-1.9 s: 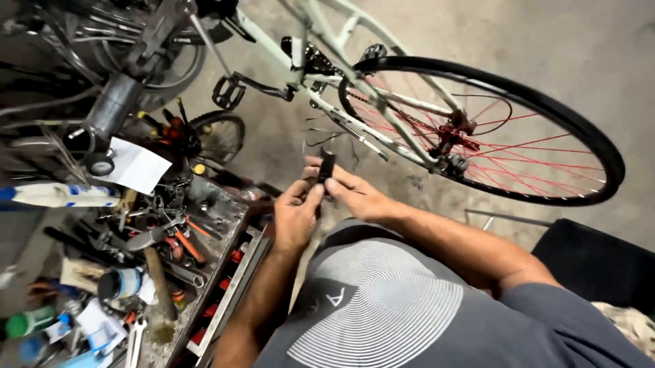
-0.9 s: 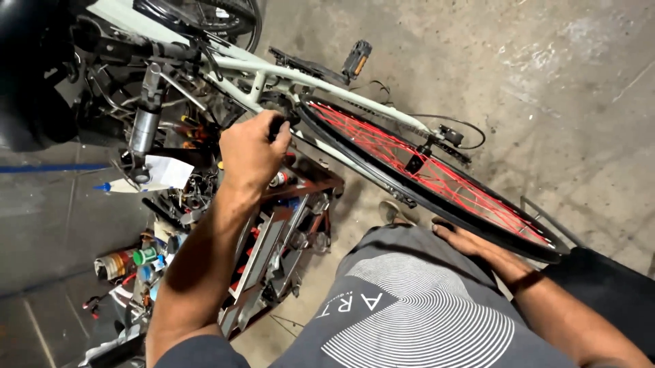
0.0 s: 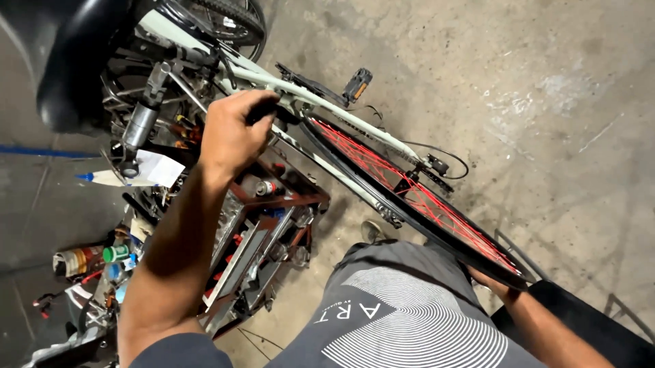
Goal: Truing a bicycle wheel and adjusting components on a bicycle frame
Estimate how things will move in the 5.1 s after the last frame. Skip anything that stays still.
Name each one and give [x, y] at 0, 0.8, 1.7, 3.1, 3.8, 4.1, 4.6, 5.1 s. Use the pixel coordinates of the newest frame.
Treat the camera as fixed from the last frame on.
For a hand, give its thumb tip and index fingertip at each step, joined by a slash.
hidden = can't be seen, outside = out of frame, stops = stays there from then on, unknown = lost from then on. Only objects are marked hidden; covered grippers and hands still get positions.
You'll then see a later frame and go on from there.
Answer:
black bicycle wheel with red spokes: [411, 194] [408, 201] [433, 201] [410, 195] stops
black plastic tire lever: [272, 110] [299, 118] hidden hidden hidden hidden hidden hidden
left hand: [272, 117]/[279, 98] [296, 112]/[304, 107] [289, 112]/[304, 109] [287, 106]/[309, 104] [289, 111]/[307, 106] [289, 112]/[306, 107] stops
right hand: [469, 256]/[462, 250] [458, 309]/[452, 310] [492, 259]/[488, 252] [536, 209]/[521, 205] [532, 213]/[520, 208] [524, 224]/[514, 211] [523, 227]/[511, 215] [515, 233]/[505, 220]

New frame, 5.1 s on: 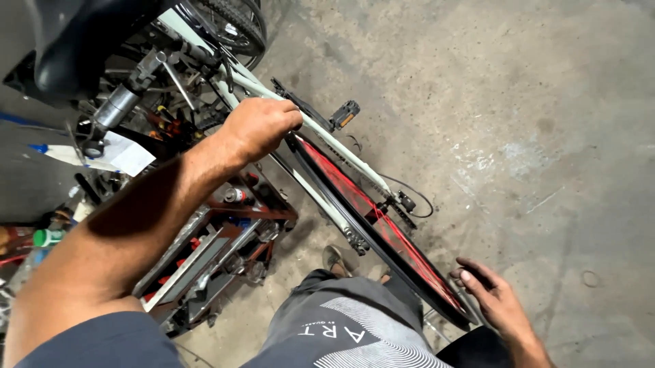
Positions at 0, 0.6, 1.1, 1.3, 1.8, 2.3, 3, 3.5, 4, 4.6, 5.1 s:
black bicycle wheel with red spokes: [379, 225] [378, 233] [379, 232] [378, 231] [381, 230] [382, 232] [380, 223] [377, 222] [378, 224] [379, 222] [393, 217]
left hand: [279, 126]/[290, 127] [286, 133]/[286, 131] [289, 132]/[285, 132] [284, 133]/[288, 130] [284, 130]/[287, 129] [279, 129]/[287, 130] [262, 147]/[276, 146] [269, 148]/[284, 145] [261, 146]/[273, 150] [263, 148]/[277, 149] [270, 177]/[273, 167]
right hand: [464, 275]/[456, 262] [462, 281]/[456, 267] [465, 282]/[460, 269] [467, 282]/[461, 268] [469, 279]/[462, 266] [471, 274]/[463, 263] [478, 272]/[470, 259] [479, 272]/[471, 260] [478, 273]/[470, 262] [477, 274]/[470, 262] [493, 274]/[478, 255]

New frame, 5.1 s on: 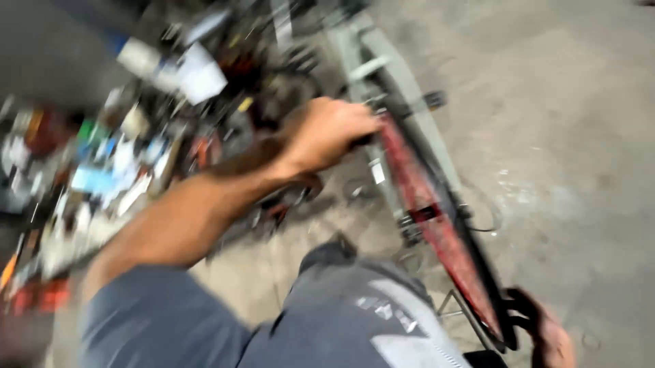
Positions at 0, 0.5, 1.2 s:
black bicycle wheel with red spokes: [440, 225] [489, 207] [415, 196]
left hand: [359, 147]/[367, 139] [219, 165]/[223, 172] [271, 180]/[270, 187]
right hand: [531, 314]/[517, 290] [559, 246]/[564, 240] [466, 252]/[478, 240]

